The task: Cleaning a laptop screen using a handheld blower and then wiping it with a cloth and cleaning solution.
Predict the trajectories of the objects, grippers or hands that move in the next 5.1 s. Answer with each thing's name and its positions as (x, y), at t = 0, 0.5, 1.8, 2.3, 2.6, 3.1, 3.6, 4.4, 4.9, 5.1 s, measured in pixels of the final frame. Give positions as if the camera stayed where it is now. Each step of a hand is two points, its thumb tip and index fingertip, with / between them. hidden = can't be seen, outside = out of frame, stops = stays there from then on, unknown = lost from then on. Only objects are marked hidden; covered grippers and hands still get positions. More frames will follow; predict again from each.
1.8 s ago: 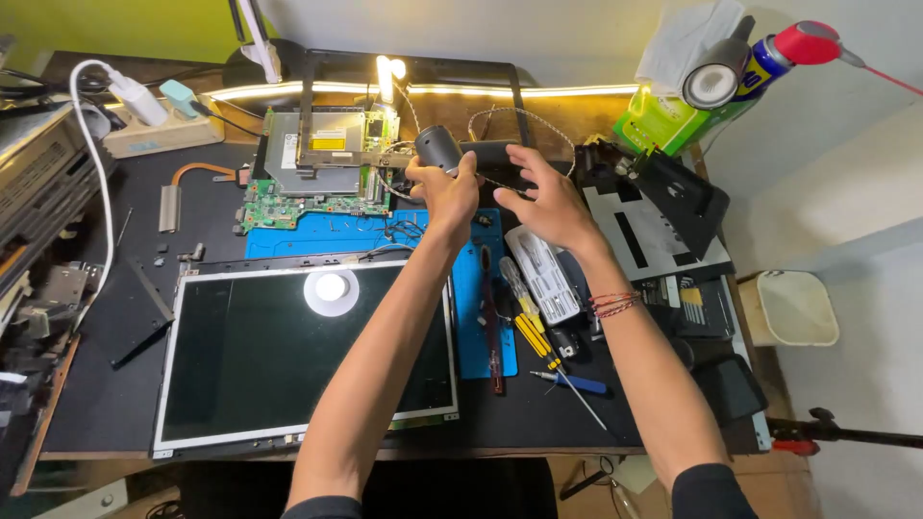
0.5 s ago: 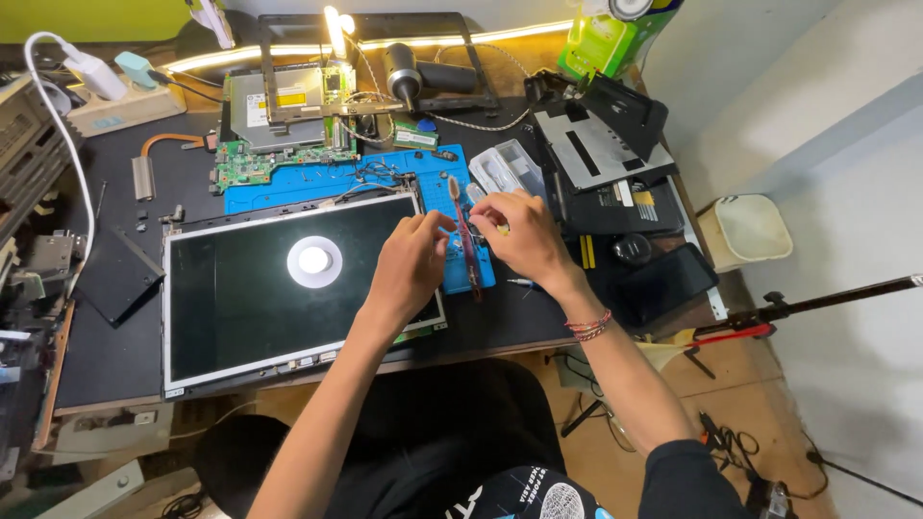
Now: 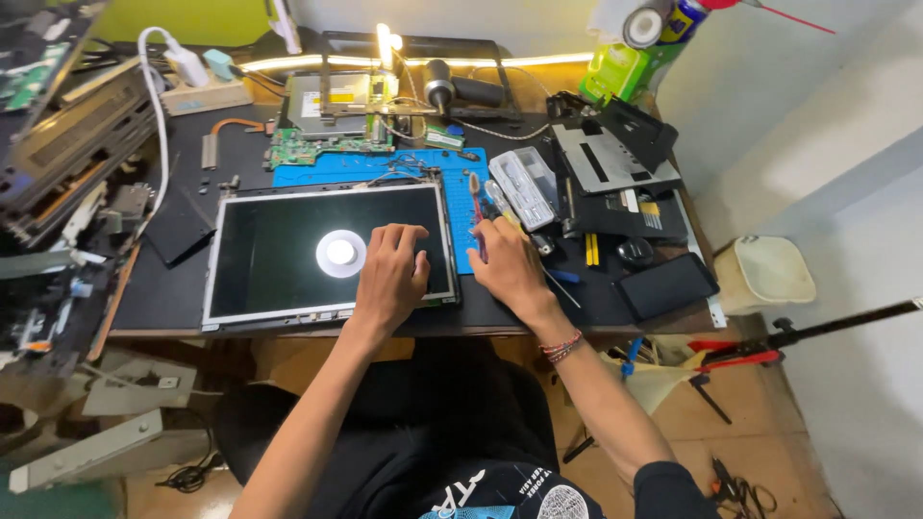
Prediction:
red toothbrush: (479, 221) (474, 218) (480, 222) (466, 187) stops
white tissue: (614, 20) (614, 20) (614, 20) (614, 20) (614, 20) (614, 20) outside outside outside outside
left hand: (420, 254)/(424, 235) (404, 265)/(408, 252) (403, 268)/(406, 265) (421, 257)/(422, 248) (481, 222)/(483, 215) (498, 201)/(501, 202) (497, 201)/(499, 211) (498, 208)/(500, 215) (520, 194)/(520, 202) (511, 199)/(519, 199)
right hand: (470, 252)/(476, 237) (485, 248)/(480, 233) (490, 256)/(482, 252) (518, 202)/(513, 195) (554, 125)/(553, 118) (618, 16)/(623, 4) outside outside outside outside

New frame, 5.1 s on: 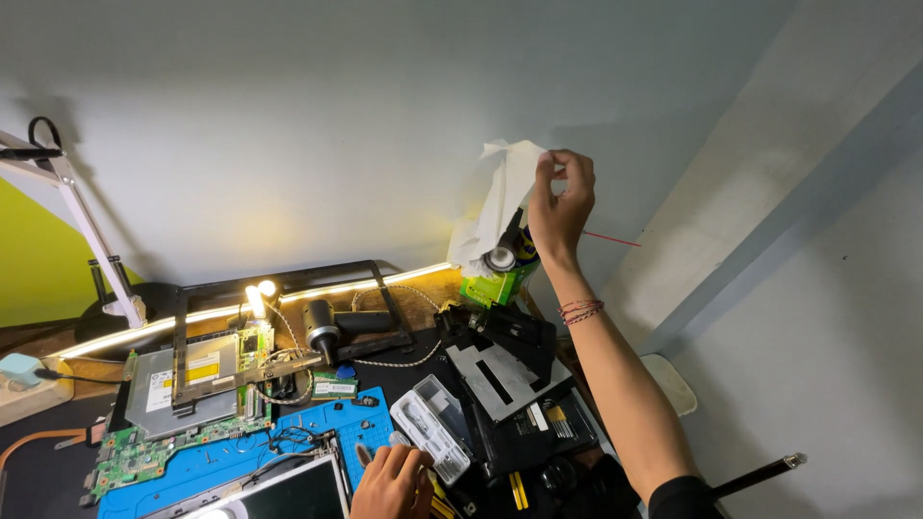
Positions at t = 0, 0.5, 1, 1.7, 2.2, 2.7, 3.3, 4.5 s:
white tissue: (502, 195) (393, 422) outside (247, 509) outside outside outside outside
left hand: (419, 471)/(428, 468) (377, 490)/(321, 435) outside outside outside outside outside outside
right hand: (547, 161)/(543, 163) (375, 389)/(379, 404) (283, 471)/(285, 493) (266, 460)/(260, 475) (235, 482)/(233, 477) (275, 469)/(255, 474) outside/(264, 466) outside

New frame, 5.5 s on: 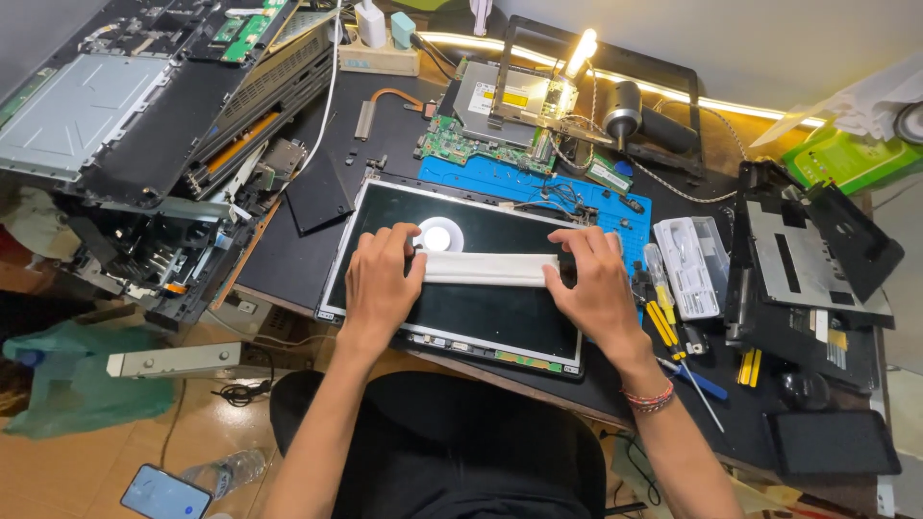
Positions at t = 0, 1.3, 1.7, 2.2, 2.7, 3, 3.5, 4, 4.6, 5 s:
white tissue: (487, 270) (526, 245) (550, 259) (680, 220) (856, 250) (841, 243) (825, 252) (844, 247) (782, 230) (623, 321)
small clear spray bottle: hidden hidden hidden hidden hidden hidden hidden (831, 179) (750, 184) (576, 291)
left hand: (418, 258)/(417, 238) (552, 284)/(532, 269) (567, 278)/(553, 260) (658, 247)/(650, 240) (806, 206)/(830, 193) (800, 190)/(830, 178) (803, 199)/(811, 192) (818, 188)/(828, 170) (740, 195)/(730, 169) (593, 320)/(573, 282)
right hand: (552, 266)/(552, 241) (552, 264)/(559, 244) (561, 269)/(571, 230) (664, 263)/(674, 226) (884, 232)/(872, 232) (864, 224)/(854, 224) (851, 234)/(839, 234) (874, 226)/(857, 230) (802, 207)/(795, 212) (639, 297)/(629, 291)

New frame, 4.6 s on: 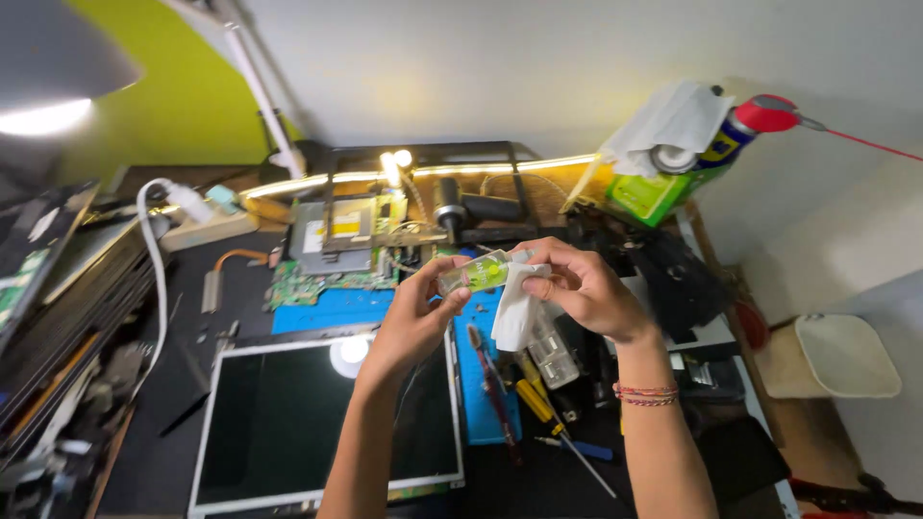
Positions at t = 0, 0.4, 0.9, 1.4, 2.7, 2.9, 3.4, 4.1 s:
white tissue: (516, 306) (375, 462) (386, 377) (390, 382) (358, 390) (332, 399) (317, 420) (294, 380)
small clear spray bottle: (479, 272) (354, 422) (267, 490) (278, 463) (71, 509) outside (85, 493) (106, 461)
left hand: (470, 287)/(468, 258) (365, 459)/(353, 418) (216, 517)/(275, 469) (246, 510)/(265, 448) outside/(0, 511) outside (80, 515)/(25, 492) (122, 517)/(105, 512)
right hand: (521, 282)/(523, 285) (377, 436)/(375, 428) (398, 356)/(398, 356) (404, 365)/(407, 361) (366, 366)/(370, 367) (339, 378)/(344, 377) (327, 405)/(329, 393) (308, 385)/(296, 383)

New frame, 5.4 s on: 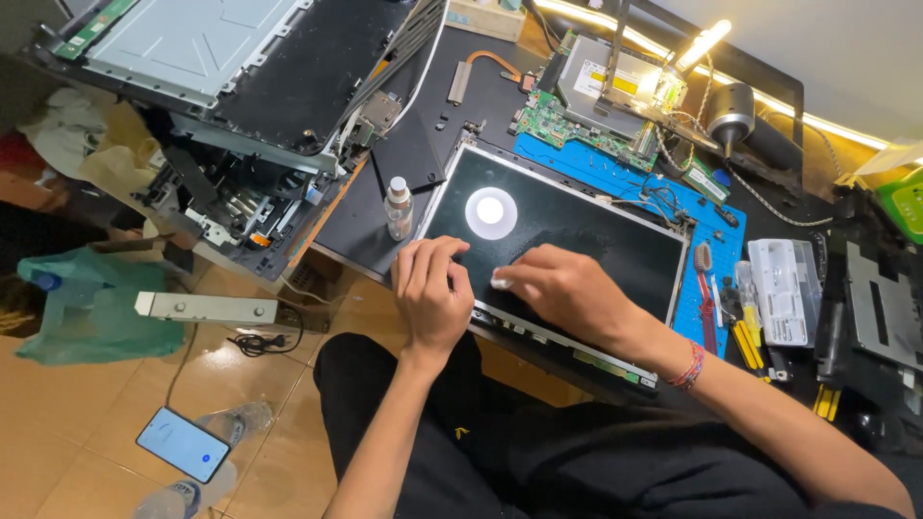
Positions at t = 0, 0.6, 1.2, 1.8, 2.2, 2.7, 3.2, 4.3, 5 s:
white tissue: (502, 281) (475, 286) (453, 177) (468, 134) (450, 210) (434, 228) (471, 268) (531, 176) (564, 245)
left hand: (444, 256)/(467, 249) (426, 259)/(449, 240) (410, 261)/(420, 234) (407, 268)/(404, 247) (430, 292)/(412, 263) (433, 302)/(407, 271) (429, 287)/(413, 263) (496, 258)/(465, 223) (499, 258)/(466, 225)
right hand: (508, 282)/(500, 278) (482, 286)/(480, 287) (453, 186)/(452, 189) (477, 134)/(467, 139) (430, 239)/(423, 240) (452, 237)/(436, 229) (464, 316)/(441, 311) (528, 203)/(499, 195) (564, 224)/(560, 183)

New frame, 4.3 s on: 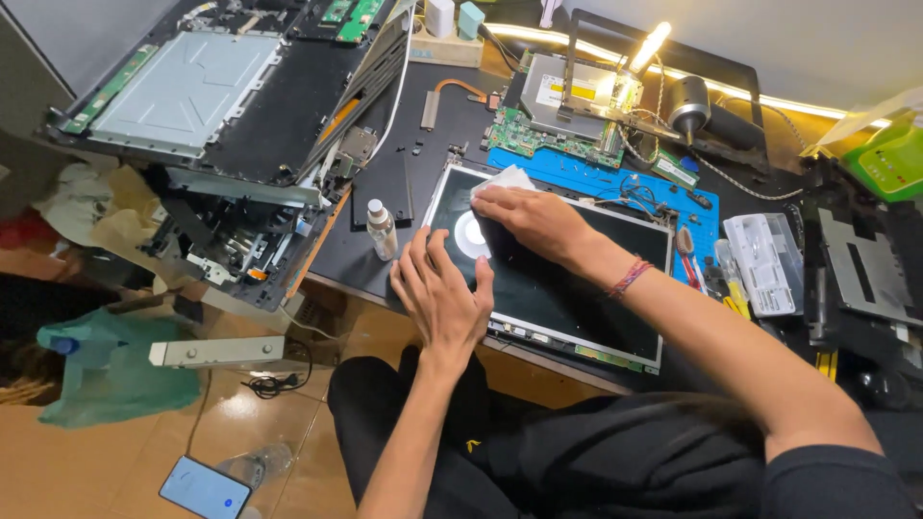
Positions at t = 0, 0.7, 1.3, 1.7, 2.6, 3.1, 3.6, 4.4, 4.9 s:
white tissue: (505, 183) (541, 242) (512, 192) (425, 222) (440, 238) (443, 232) (572, 292) (547, 270) (469, 213)
left hand: (479, 261)/(446, 233) (482, 261)/(447, 235) (473, 277)/(443, 233) (471, 288)/(428, 240) (475, 301)/(423, 247) (459, 296)/(414, 248) (465, 275)/(451, 253) (443, 264)/(460, 261) (435, 261)/(448, 247)
right hand: (506, 209)/(478, 204) (539, 223)/(529, 185) (520, 201)/(510, 203) (437, 225)/(428, 233) (448, 237)/(431, 242) (442, 251)/(424, 258) (590, 310)/(575, 319) (566, 286)/(551, 296) (457, 240)/(442, 245)

